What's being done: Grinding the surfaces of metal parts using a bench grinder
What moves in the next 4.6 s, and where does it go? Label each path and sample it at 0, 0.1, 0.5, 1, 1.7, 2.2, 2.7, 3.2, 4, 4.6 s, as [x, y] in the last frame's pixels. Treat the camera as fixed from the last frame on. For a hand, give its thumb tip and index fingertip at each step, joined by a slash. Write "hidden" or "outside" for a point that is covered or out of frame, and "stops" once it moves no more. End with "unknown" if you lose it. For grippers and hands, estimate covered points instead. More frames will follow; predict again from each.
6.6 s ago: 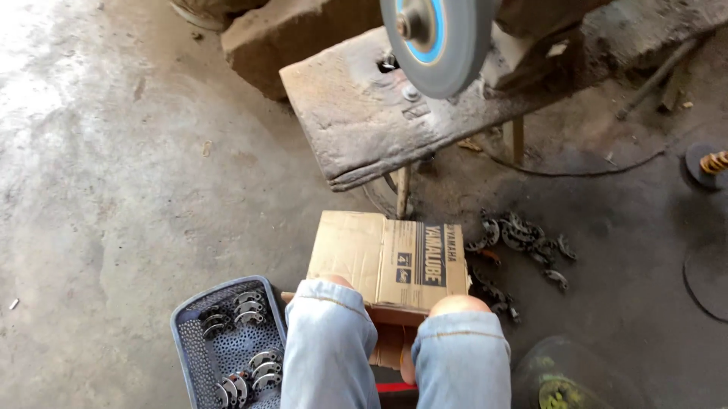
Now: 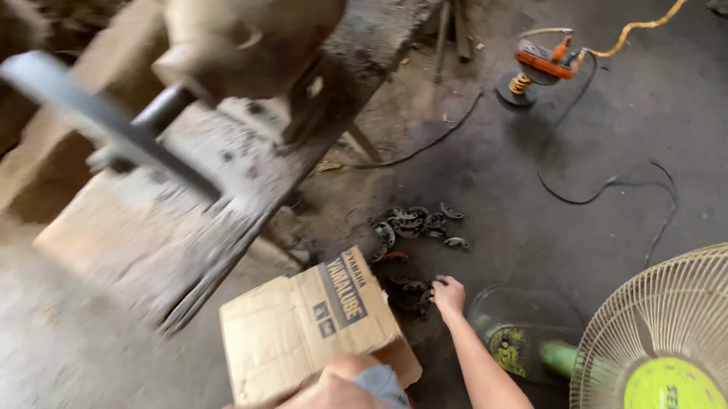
curved metal clutch shoe: [456, 242] [456, 242] [459, 239] [441, 255] [239, 234] [228, 219] [205, 218] [215, 220] [207, 223] [222, 217]
right hand: [435, 282]/[437, 278] [442, 282]/[443, 277] [452, 257]/[458, 238] [441, 252]/[443, 251] [267, 218]/[267, 214] [261, 201]/[263, 197] [255, 193]/[255, 193] [262, 195]/[265, 199] [254, 201]/[257, 199] [266, 192]/[270, 192]

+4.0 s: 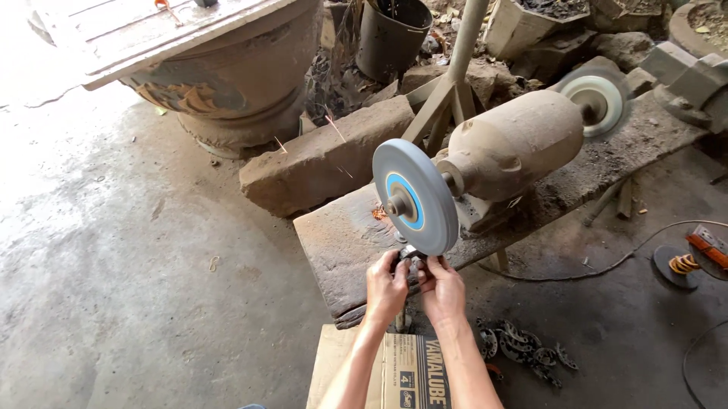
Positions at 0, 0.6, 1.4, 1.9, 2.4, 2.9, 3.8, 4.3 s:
curved metal clutch shoe: [412, 254] [422, 255] [399, 253] [407, 253] [404, 254] [415, 258] [398, 252] [396, 251]
left hand: [406, 260]/[406, 255] [417, 255]/[418, 254] [391, 265]/[393, 262] [402, 262]/[403, 258] [400, 263]/[400, 256] [408, 267]/[410, 265] [390, 268]/[391, 265] [384, 265]/[386, 259]
right hand: [429, 253]/[430, 253] [441, 251]/[442, 252] [411, 249]/[412, 250] [424, 251]/[425, 250] [421, 251]/[421, 249] [430, 251]/[430, 248] [406, 251]/[405, 255] [403, 249]/[401, 250]

